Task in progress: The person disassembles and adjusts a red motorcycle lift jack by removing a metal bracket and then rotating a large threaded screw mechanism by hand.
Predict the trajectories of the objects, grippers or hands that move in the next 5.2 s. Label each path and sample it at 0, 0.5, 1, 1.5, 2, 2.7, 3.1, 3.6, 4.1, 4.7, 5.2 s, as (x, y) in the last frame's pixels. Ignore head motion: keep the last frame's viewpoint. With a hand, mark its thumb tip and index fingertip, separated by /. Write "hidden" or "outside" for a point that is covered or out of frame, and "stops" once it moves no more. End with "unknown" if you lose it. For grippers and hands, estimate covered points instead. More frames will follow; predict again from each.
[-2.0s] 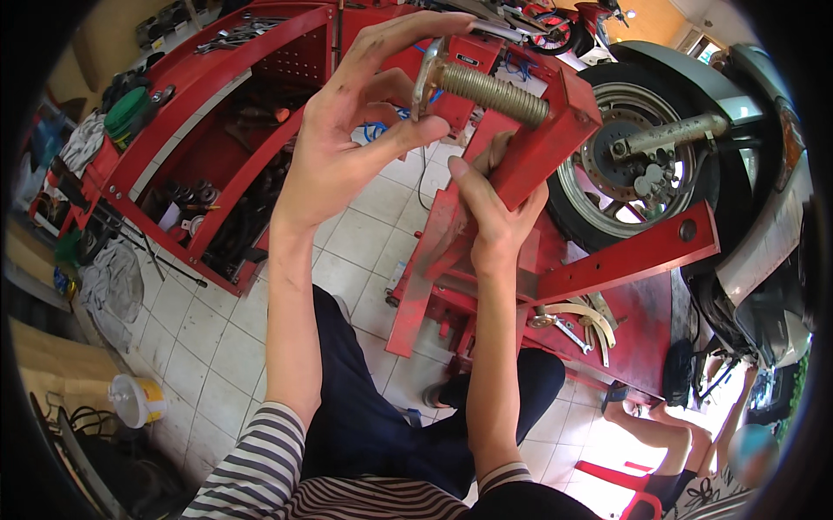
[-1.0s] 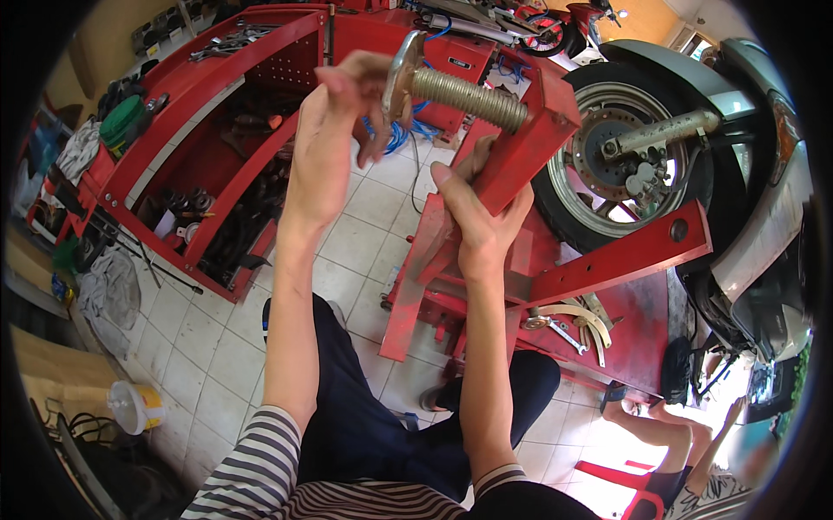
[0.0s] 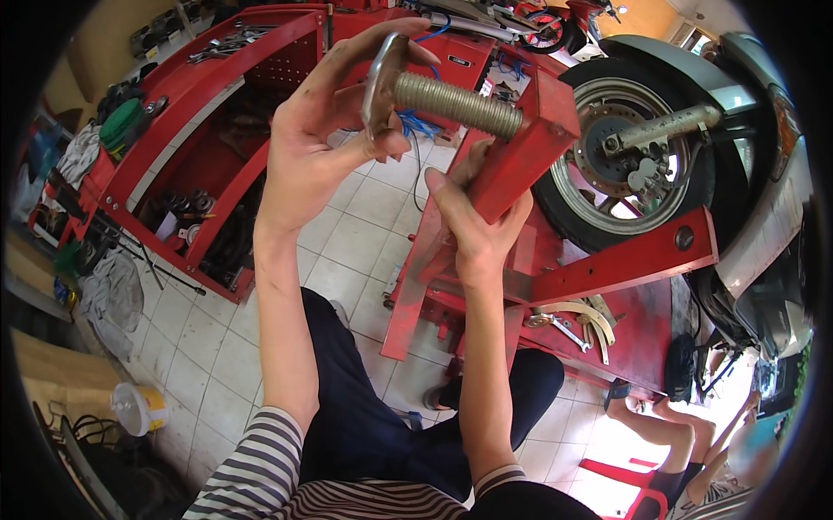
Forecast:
large threaded metal screw with flat end plate: (445, 100) (441, 104) (423, 126) (434, 115) (452, 89) (450, 88) (460, 89) (456, 85) (450, 71) (448, 85) (452, 85)
left hand: (378, 96)/(402, 36) (383, 128)/(397, 46) (357, 139)/(370, 49) (407, 164)/(404, 35) (421, 121)/(414, 18) (435, 109)/outside (443, 112)/(447, 10) (413, 79)/(418, 29) (357, 68)/(368, 32) (389, 84)/(411, 9) (382, 61)/(416, 19)
right hand: (431, 175)/(462, 160) (426, 185)/(463, 167) (417, 197)/(453, 183) (424, 187)/(464, 175) (437, 164)/(473, 158) (434, 162)/(472, 155) (438, 161)/(475, 157) (438, 162)/(475, 160) (439, 156)/(467, 137) (435, 161)/(472, 156) (436, 160)/(475, 159)

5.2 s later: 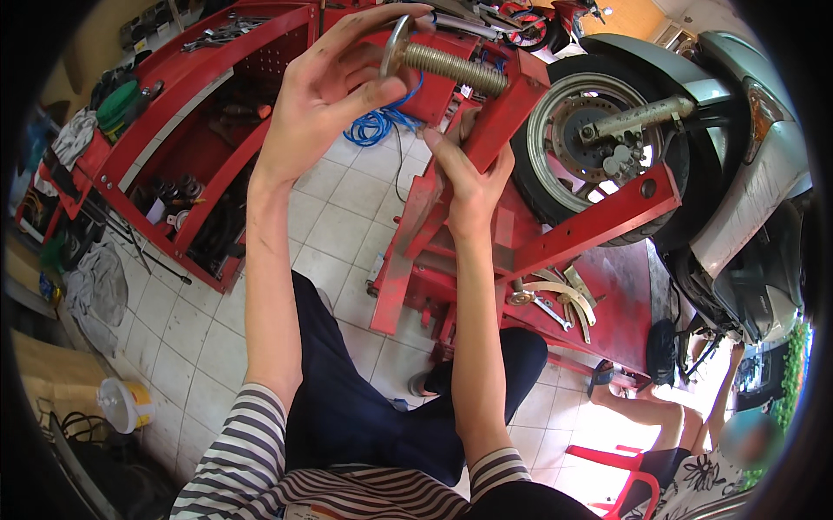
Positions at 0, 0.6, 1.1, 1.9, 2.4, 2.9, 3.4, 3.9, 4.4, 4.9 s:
large threaded metal screw with flat end plate: (445, 66) (446, 66) (447, 71) (443, 68) (431, 73) (421, 81) (427, 73) (433, 76) (423, 85) (425, 84)
left hand: (392, 42)/(416, 12) (401, 41)/(421, 33) (430, 61)/(425, 39) (415, 80)/(412, 16) (411, 79)/(411, 32) (409, 98)/(404, 39) (415, 105)/(409, 24) (415, 67)/(407, 38) (398, 39)/(403, 49) (397, 33)/(408, 59)
right hand: (427, 134)/(461, 134) (428, 133)/(456, 122) (427, 135)/(459, 134) (428, 136)/(453, 125) (419, 146)/(445, 126) (410, 156)/(433, 125) (418, 145)/(445, 129) (419, 148)/(451, 140) (415, 156)/(443, 140) (417, 156)/(449, 143)

